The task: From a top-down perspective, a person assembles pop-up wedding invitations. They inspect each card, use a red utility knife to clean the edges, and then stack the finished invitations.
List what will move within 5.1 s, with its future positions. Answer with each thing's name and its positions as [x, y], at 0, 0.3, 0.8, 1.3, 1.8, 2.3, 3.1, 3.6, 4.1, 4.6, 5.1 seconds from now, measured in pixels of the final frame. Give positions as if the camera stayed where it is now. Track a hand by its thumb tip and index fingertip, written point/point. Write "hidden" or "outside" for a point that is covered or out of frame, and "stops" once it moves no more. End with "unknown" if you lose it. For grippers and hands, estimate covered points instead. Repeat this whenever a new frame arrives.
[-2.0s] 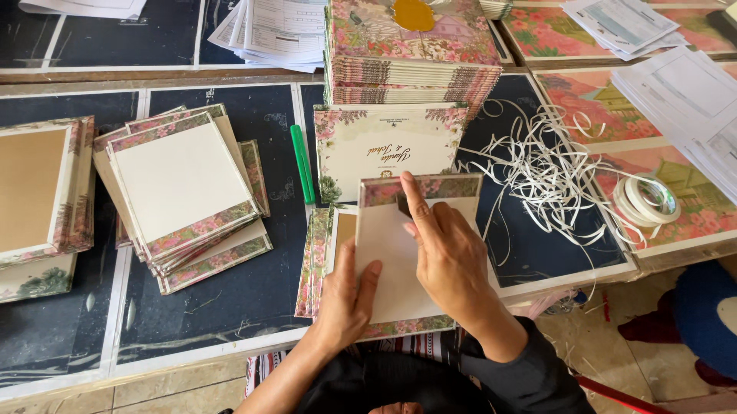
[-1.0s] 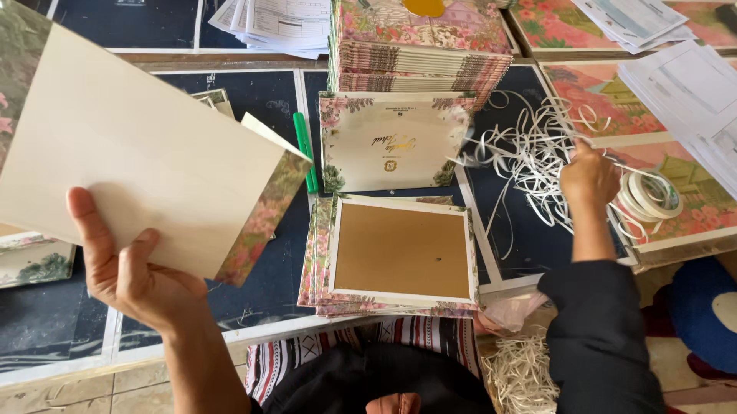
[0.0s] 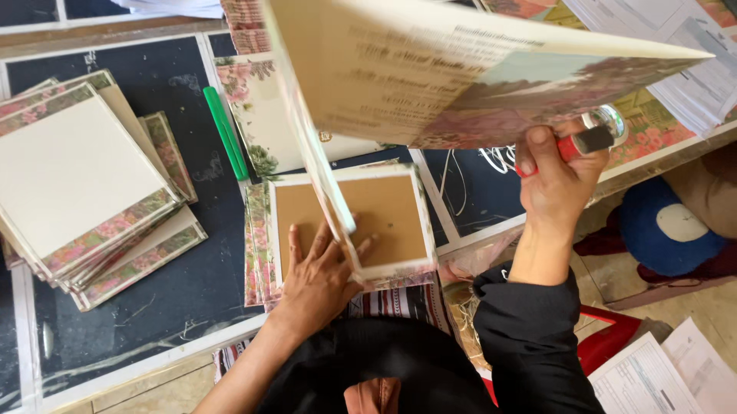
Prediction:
red utility knife: [571, 147] [518, 185] [461, 195] [448, 193] [442, 200] [439, 197] [423, 210] [397, 182] [316, 144] [334, 114] [328, 93]
floral gatefold card with gold seal: [432, 98] [381, 152] [353, 201] [349, 204] [345, 208] [345, 208] [335, 222] stops
floral hard cover with brown inside: [294, 121] [294, 121] [294, 121] [294, 121] [294, 121] [294, 121] [294, 121] [294, 121] [294, 121] [294, 121] [306, 106]
left hand: [364, 294]/[374, 248] [224, 228]/[258, 181] [290, 270]/[288, 241] [289, 274]/[287, 243] [285, 274]/[284, 244] [278, 275]/[281, 226] [387, 294]/[396, 249] [386, 297]/[392, 248] [384, 294]/[395, 249] [386, 291]/[395, 248] [356, 284]/[365, 248]
right hand: [534, 135]/[542, 144] [484, 181]/[490, 185] [432, 202]/[444, 210] [422, 202]/[434, 207] [414, 210]/[422, 211] [414, 208]/[439, 216] [401, 227]/[436, 227] [400, 192]/[392, 180] [309, 173]/[307, 128] [358, 108]/[332, 68] [324, 119]/[339, 66]

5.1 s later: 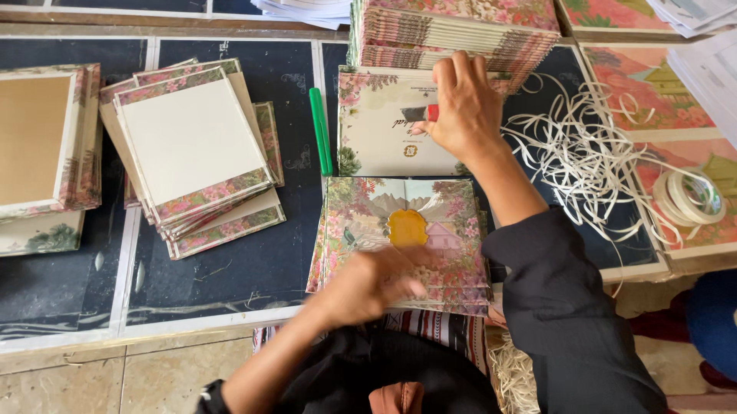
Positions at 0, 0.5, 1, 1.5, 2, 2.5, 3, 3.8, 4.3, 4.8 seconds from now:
red utility knife: [426, 113] [440, 138] [444, 285] [420, 170] [494, 188] hidden hidden [582, 232] [534, 251] [522, 254]
floral gatefold card with gold seal: [192, 146] [175, 136] [139, 133] [384, 180] [387, 192] [140, 113] [388, 213] [429, 193] [428, 223] [422, 229]
floral hard cover with brown inside: [415, 122] [419, 123] [411, 243] [417, 246] [424, 250] [434, 255] [434, 255] [434, 255] hidden hidden
white tape backing strip: hidden hidden hidden hidden [397, 153] [498, 131] hidden hidden hidden hidden
left hand: [423, 298]/[435, 265] [198, 162]/[95, 138] [146, 161]/[87, 164] [368, 250]/[350, 221] [341, 225]/[286, 191] [128, 202]/[52, 168] [357, 226]/[360, 220] [317, 244]/[321, 184] [354, 268]/[353, 217] [351, 268]/[350, 218]
right hand: [414, 136]/[444, 90] [448, 134]/[452, 142] [424, 321]/[427, 265] [418, 179]/[431, 131] [501, 143]/[484, 90] [626, 179]/[605, 146] [504, 156]/[527, 119] [542, 224]/[554, 239] [502, 247]/[513, 260] [492, 254]/[504, 267]

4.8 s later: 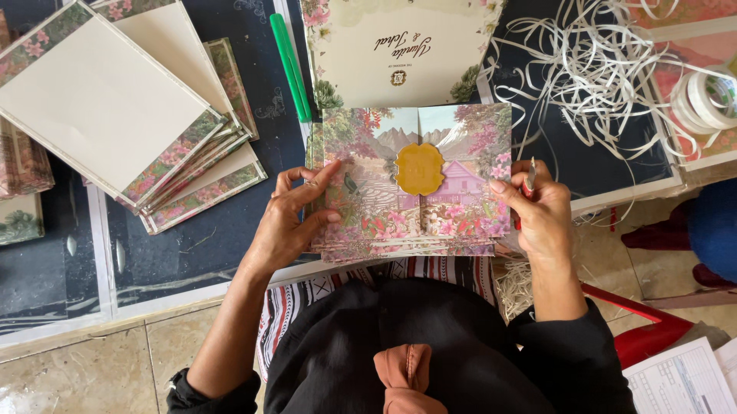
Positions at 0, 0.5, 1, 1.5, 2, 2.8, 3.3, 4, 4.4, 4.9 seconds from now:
red utility knife: [527, 186] [520, 193] [514, 190] [509, 192] [480, 214] [383, 47] [460, 176] [479, 147] [497, 151] [518, 155]
floral gatefold card with gold seal: [417, 171] [410, 178] [407, 179] [417, 180] [400, 179] [398, 180] [398, 180] hidden hidden hidden
floral gatefold card with gold seal: [104, 103] [104, 103] [104, 103] [104, 103] [104, 103] [104, 103] [119, 101] [234, 55] [458, 134] [219, 40]
floral hard cover with brown inside: [401, 41] [401, 41] [401, 41] [401, 41] [401, 41] [391, 41] [419, 106] [424, 203] stops
white tape backing strip: hidden hidden hidden hidden hidden hidden hidden hidden [426, 20] outside
left hand: [344, 223]/[336, 169] [337, 229]/[332, 176] [337, 231]/[332, 172] [348, 228]/[352, 184] [433, 253]/[452, 222] [385, 224]/[389, 226] [128, 120]/outside [155, 111]/[130, 86] [358, 180]/[296, 121] [192, 148]/[146, 78]
right hand: [495, 190]/[508, 203] [483, 199]/[493, 205] [476, 197]/[486, 202] [475, 202]/[507, 214] [488, 229]/[477, 212] [396, 43]/[394, 7] [499, 140]/[470, 157] [476, 170]/[465, 117] [505, 61]/outside [457, 205]/[468, 114]

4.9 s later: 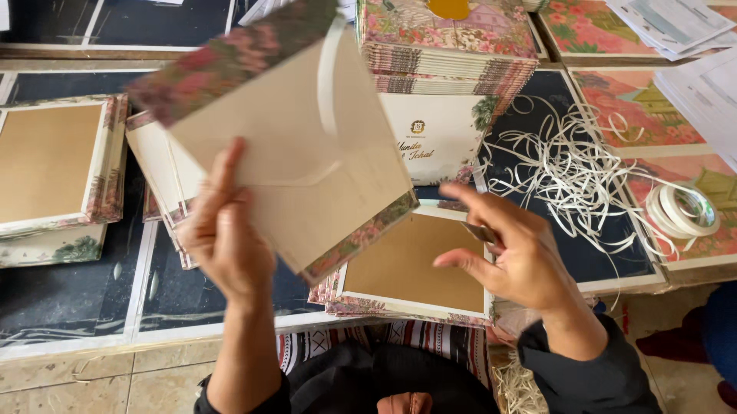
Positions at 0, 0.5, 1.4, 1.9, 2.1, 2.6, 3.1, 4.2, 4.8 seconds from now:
red utility knife: [486, 235] [377, 234] [520, 201] [461, 254] [464, 240] [442, 245] hidden [546, 269] [525, 272]
floral gatefold card with gold seal: [282, 138] [342, 144] [295, 169] [246, 136] [225, 159] [232, 165] [525, 256] [430, 233] [421, 245]
white tape backing strip: [327, 103] [431, 107] [421, 256] [407, 227] [419, 248] hidden hidden hidden hidden
left hand: [248, 205]/[232, 157] [282, 243]/[310, 175] [241, 189]/[239, 177] [199, 198]/[194, 186] [166, 213]/[153, 206] [181, 219]/[164, 208] [383, 257]/[396, 233] [360, 285]/[364, 254] [354, 292]/[355, 252]
right hand: [440, 270]/[449, 201] [377, 234]/[352, 194] [509, 218]/[508, 199] [417, 291]/[431, 209] [418, 254]/[429, 230] [398, 270]/[432, 170] [559, 244]/[545, 240] [516, 263]/[530, 278] [495, 273]/[507, 284]

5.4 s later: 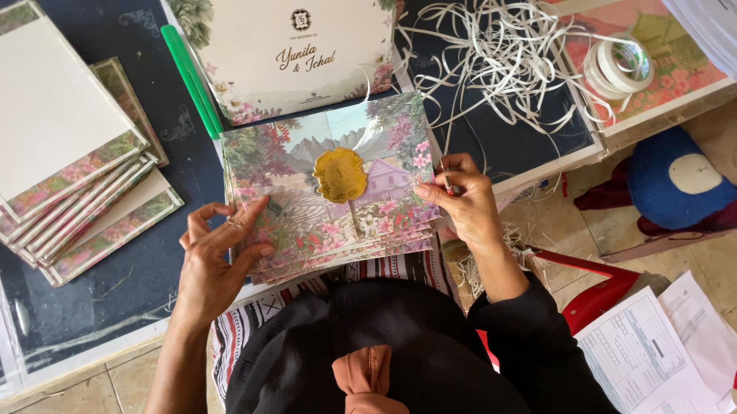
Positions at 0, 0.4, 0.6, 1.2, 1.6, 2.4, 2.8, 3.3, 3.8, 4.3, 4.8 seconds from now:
red utility knife: [448, 185] [446, 177] [445, 179] [411, 190] [429, 150] [482, 35] [488, 11] [383, 38] [351, 36] [333, 27] [408, 55]
floral hard cover with brown inside: [299, 52] [299, 52] [299, 52] [299, 52] [299, 52] [313, 27] outside [307, 42] [299, 41] [295, 46] [306, 76]
stack of floral hard covers with lettering: [299, 52] [299, 52] [299, 52] [299, 52] [299, 52] [315, 21] outside [306, 28] [277, 27] [196, 37] [196, 37]
tangle of white tape backing strips: [501, 60] [501, 60] [501, 60] [501, 60] [501, 60] [583, 33] [557, 36] stops
left hand: [273, 256]/[263, 207] [274, 255]/[265, 200] [280, 254]/[265, 194] [367, 250]/[376, 205] [363, 251]/[373, 206] [231, 38]/[209, 50] outside [237, 45]/[234, 3] [267, 93]/[244, 36] [231, 78]/outside [125, 58]/outside
right hand: [415, 196]/[432, 198] [418, 191]/[433, 192] [415, 189]/[433, 194] [419, 190]/[410, 181] [287, 166]/[287, 153] [455, 12]/outside [449, 8]/[455, 9] [404, 30]/outside [369, 45]/outside [328, 58]/outside [411, 49]/[402, 65]

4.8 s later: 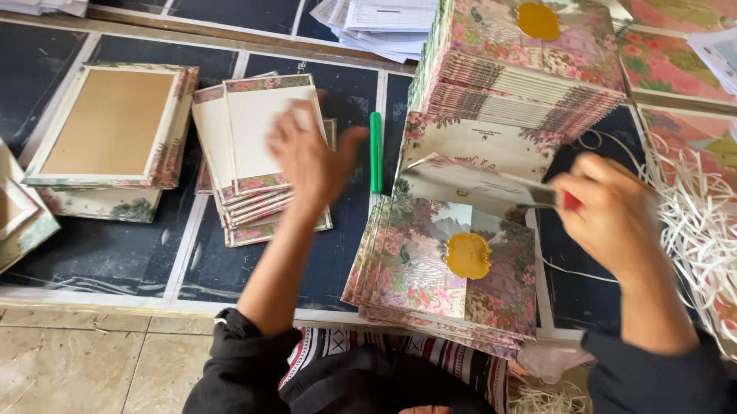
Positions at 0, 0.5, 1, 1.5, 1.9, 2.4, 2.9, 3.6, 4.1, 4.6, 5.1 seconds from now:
red utility knife: [564, 199] [513, 300] [541, 186] [572, 199] [587, 206] [600, 212] [600, 297] [569, 334] [559, 338] [550, 338] [544, 331]
floral gatefold card with gold seal: [272, 132] [299, 129] [510, 231] [380, 144] [214, 89] [416, 214] [479, 218] [463, 273] [452, 270] stops
floral hard cover with brown inside: [478, 184] [450, 275] [470, 281] [470, 281] [470, 281] [470, 281] [470, 281] hidden hidden hidden hidden
white tape backing strip: hidden hidden hidden [428, 220] [711, 214] hidden hidden hidden hidden hidden hidden
left hand: [369, 131]/[314, 98] [278, 134]/[245, 124] [417, 270]/[413, 230] [337, 216]/[324, 162] [217, 184]/[165, 135] [387, 209]/[429, 199] [378, 253]/[359, 204] [375, 298]/[383, 269] [373, 299]/[380, 268] [369, 293]/[385, 259] [377, 300]/[400, 254]
right hand: [568, 196]/[557, 204] [496, 322]/[488, 281] [539, 209]/[551, 153] [515, 269]/[498, 232] [696, 225]/[696, 228] [544, 212]/[576, 175] [558, 287]/[577, 295] [539, 331]/[545, 337] [523, 328]/[531, 331] [518, 331]/[529, 332] [517, 329]/[536, 340]

